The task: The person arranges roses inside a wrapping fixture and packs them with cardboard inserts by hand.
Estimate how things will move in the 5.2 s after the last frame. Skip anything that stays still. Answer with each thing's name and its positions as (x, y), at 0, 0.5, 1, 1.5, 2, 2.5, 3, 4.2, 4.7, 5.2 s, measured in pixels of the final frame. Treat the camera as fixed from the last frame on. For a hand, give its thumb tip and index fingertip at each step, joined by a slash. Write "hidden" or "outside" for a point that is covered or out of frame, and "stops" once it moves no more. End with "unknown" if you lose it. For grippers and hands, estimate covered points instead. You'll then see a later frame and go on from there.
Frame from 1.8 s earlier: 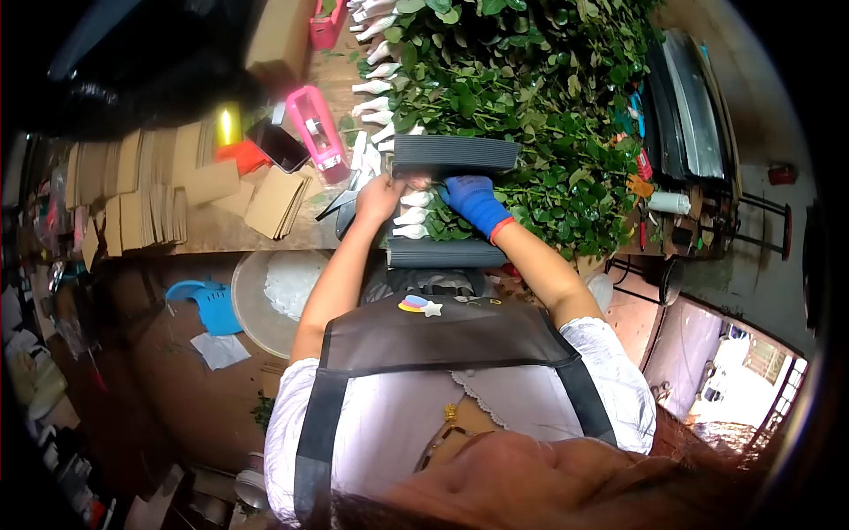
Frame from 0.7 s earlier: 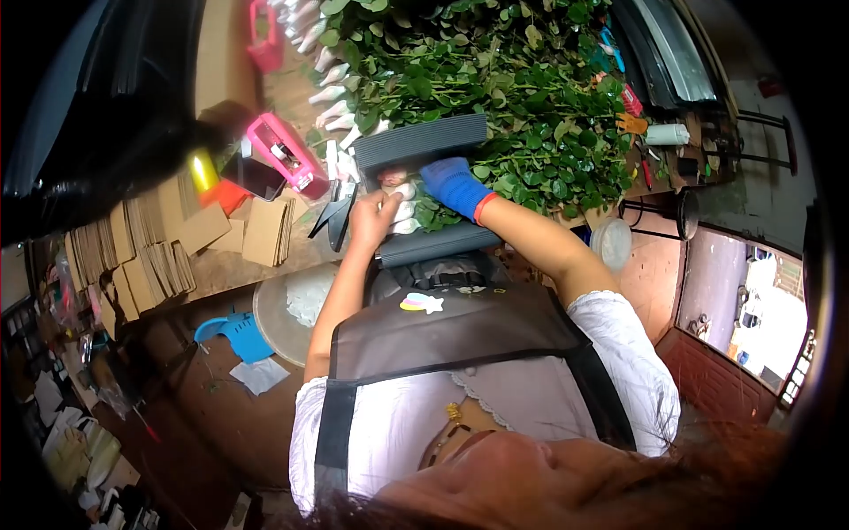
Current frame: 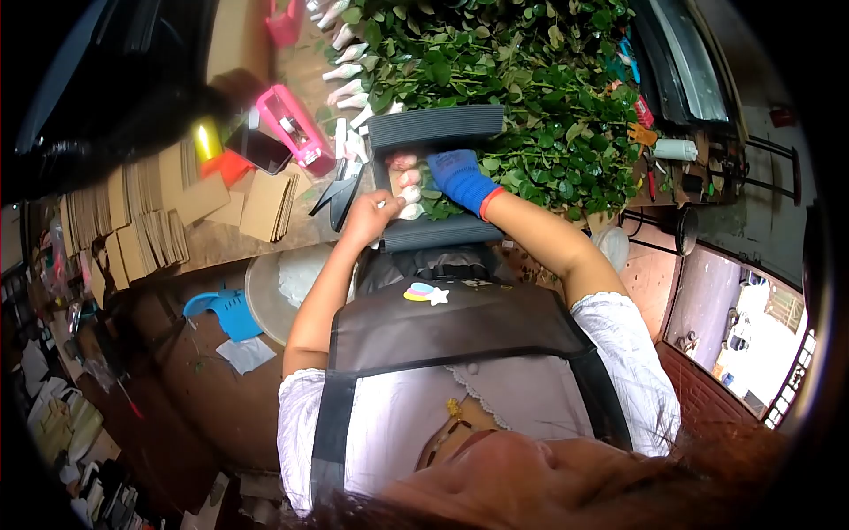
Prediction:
white mesh bud sleeves: (390, 207) (374, 224) (381, 221) (294, 283) hidden hidden hidden hidden hidden hidden
left hand: (401, 202)/(391, 214) (395, 217)/(380, 213) (399, 207)/(392, 219) (321, 277)/(312, 285) (410, 216)/(388, 178) (410, 217)/(394, 180) (413, 202)/(397, 188) (409, 189)/(395, 176) (409, 188)/(382, 162) (408, 173)/(391, 158)
right hand: (429, 180)/(434, 159) (433, 199)/(429, 188) (435, 208)/(436, 201) (426, 207)/(427, 204) (429, 202)/(428, 194) (419, 192)/(421, 188) (422, 194)/(422, 190) (421, 177)/(420, 164) (415, 172)/(414, 162) (420, 165)/(423, 160)

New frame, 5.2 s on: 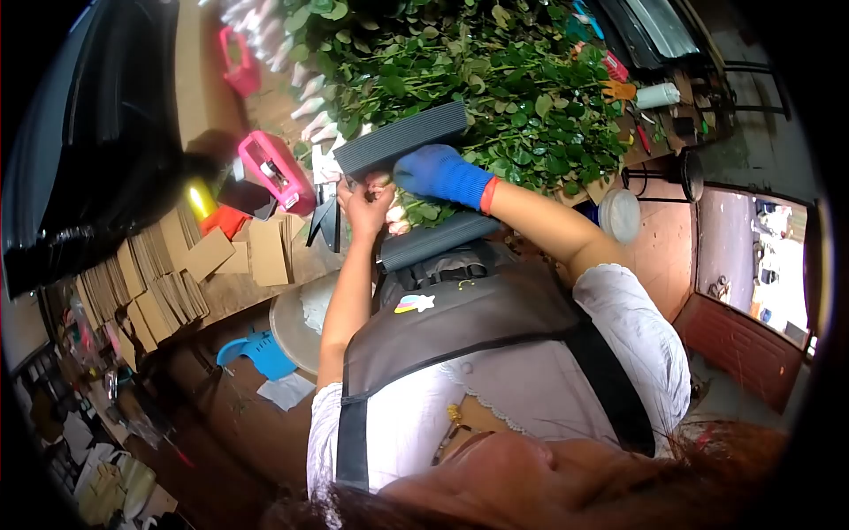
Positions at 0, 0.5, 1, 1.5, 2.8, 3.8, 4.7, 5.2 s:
dark gray corrugated wrapping sheet: hidden hidden hidden hidden hidden (436, 98) (393, 112) (376, 153)
left hand: (393, 189)/(374, 178) (393, 193)/(373, 182) (388, 196)/(375, 183) (391, 193)/(365, 181) (87, 135)/(44, 154) (352, 205)/(349, 214) (403, 203)/(405, 183) (416, 210)/(403, 183)
right hand: (398, 180)/(402, 173) (400, 180)/(404, 179) (388, 192)/(391, 187) (397, 192)/(396, 184) (407, 217)/(402, 199) (455, 180)/(454, 178) (436, 213)/(422, 201) (380, 173)/(373, 150)

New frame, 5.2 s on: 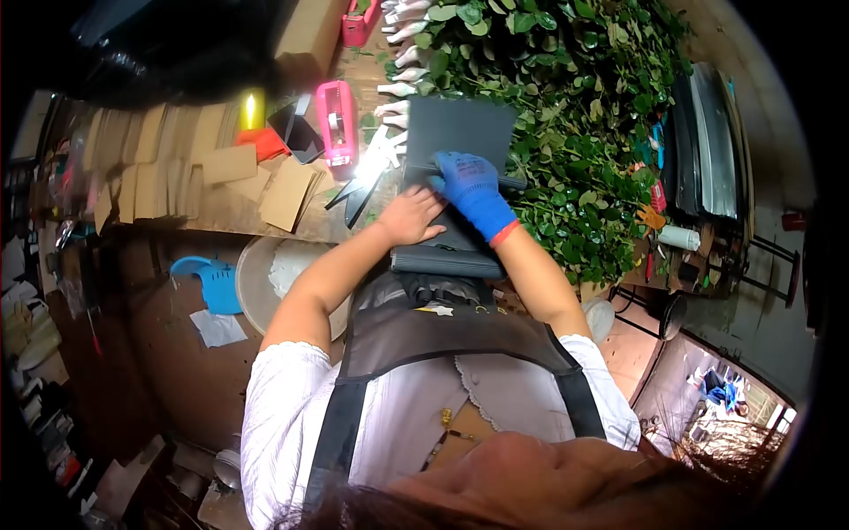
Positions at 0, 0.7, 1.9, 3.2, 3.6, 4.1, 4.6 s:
dark gray corrugated wrapping sheet: (455, 166) (457, 148) (507, 176) stops
brown cardboard insert: (285, 192) (288, 205) (435, 213) (465, 209) stops
long-stemmed pink rose: hidden hidden hidden (550, 122) (534, 181) (527, 261) (526, 253)
left hand: (442, 229)/(443, 201) (437, 217)/(452, 190) (419, 221)/(425, 214) (427, 225)/(434, 213) (430, 241)/(436, 210) (428, 245)/(431, 230) (430, 247)/(432, 230)
right hand: (433, 182)/(438, 160) (295, 207)/(286, 203) (442, 221)/(457, 224) (575, 137)/(581, 124) (592, 202)/(589, 187) (563, 148)/(562, 133) (598, 133)/(596, 117)

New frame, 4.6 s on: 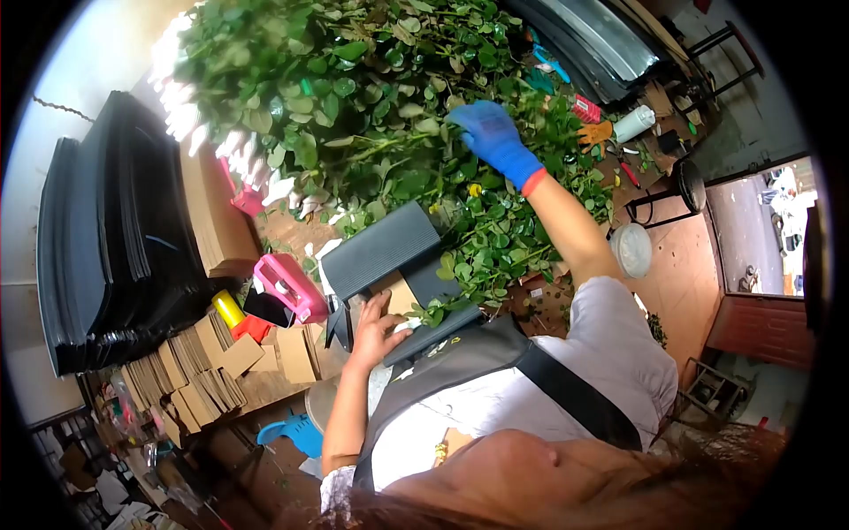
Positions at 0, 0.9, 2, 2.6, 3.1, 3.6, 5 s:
long-stemmed pink rose: (405, 139) (398, 214) (476, 275) (476, 275) hidden hidden hidden
long-stemmed pink rose: hidden hidden (398, 190) (467, 262) (469, 267) hidden hidden
long-stemmed pink rose: hidden hidden hidden hidden (378, 139) (445, 204) (452, 271)
left hand: (409, 334)/(402, 320) (408, 333)/(401, 313) (401, 320)/(402, 309) (402, 318)/(395, 298) (398, 310)/(393, 297) (395, 307)/(390, 302) (394, 299)/(370, 290)
right hand: (463, 132)/(448, 122) (445, 208)/(432, 198) (449, 159)/(420, 149) (472, 220)/(466, 215) (404, 128)/(388, 119) (508, 188)/(479, 172) (422, 143)/(426, 137)

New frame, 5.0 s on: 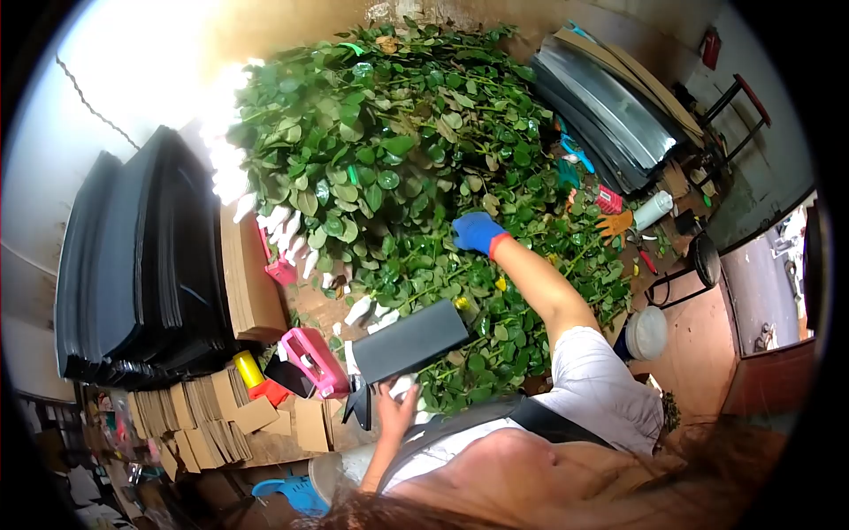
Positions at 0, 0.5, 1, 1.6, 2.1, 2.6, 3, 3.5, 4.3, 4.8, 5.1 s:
long-stemmed pink rose: hidden (373, 127) (440, 227) (455, 364) (460, 346) (466, 341) (465, 348) hidden hidden hidden hidden
white mesh bud sleeves: hidden hidden hidden hidden (398, 383) (388, 382) (366, 408) (360, 414) (399, 422) (353, 467) hidden
left hand: (417, 387)/(394, 376) (419, 394)/(399, 373) (416, 393)/(400, 373) (416, 393)/(403, 376) (389, 385)/(391, 388) (392, 375)/(393, 377) (378, 403)/(374, 413) (371, 409)/(372, 412) (413, 418)/(402, 424) (369, 462)/(360, 466) (415, 418)/(379, 393)
right hand: (455, 238)/(459, 232) (403, 140)/(394, 122) (560, 237)/(547, 223) (446, 393)/(430, 369) (423, 367)/(437, 360) (426, 370)/(439, 361) (430, 382)/(437, 361) (431, 391)/(436, 363) (441, 413)/(439, 398) (443, 403)/(447, 399) (424, 410)/(423, 406)

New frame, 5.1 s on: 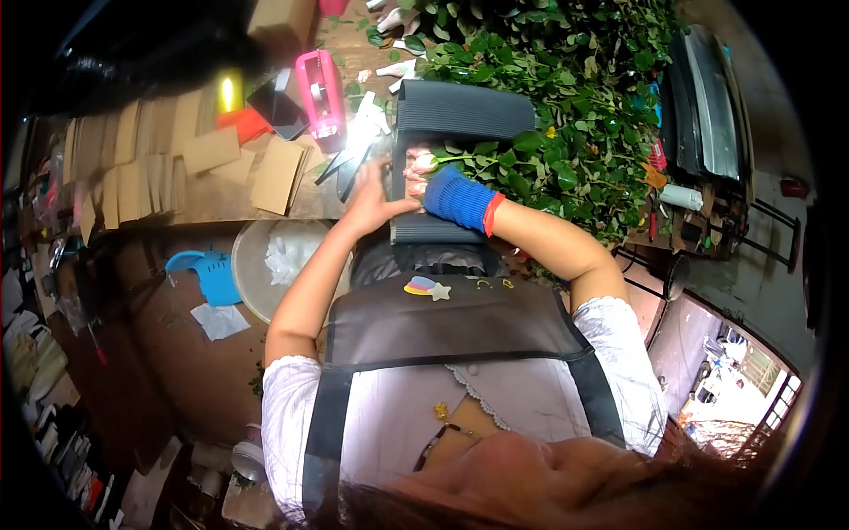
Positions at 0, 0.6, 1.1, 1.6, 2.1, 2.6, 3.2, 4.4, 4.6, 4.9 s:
dark gray corrugated wrapping sheet: (463, 119) (463, 119) (463, 119) (463, 119) (463, 119) (463, 119) (464, 117) (459, 170) (462, 166) (467, 146)
dark gray corrugated wrapping sheet: (440, 231) (440, 231) (440, 231) (440, 231) (440, 231) (440, 231) (440, 231) (453, 251) (434, 234) hidden
left hand: (415, 205)/(386, 159) (422, 211)/(403, 157) (422, 197)/(407, 160) (426, 184)/(412, 165) (429, 163)/(416, 144) (428, 168)/(413, 156) (422, 167)/(410, 155) (445, 206)/(460, 163) (439, 198)/(460, 162) (440, 185)/(459, 161)
right hand: (425, 202)/(423, 198) (433, 192)/(429, 185) (437, 183)/(442, 175) (433, 162)/(442, 157) (437, 171)/(443, 162) (432, 152)/(441, 156) (536, 115)/(534, 94) (462, 247)/(450, 215) (448, 237)/(436, 214) (288, 186)/(266, 177)

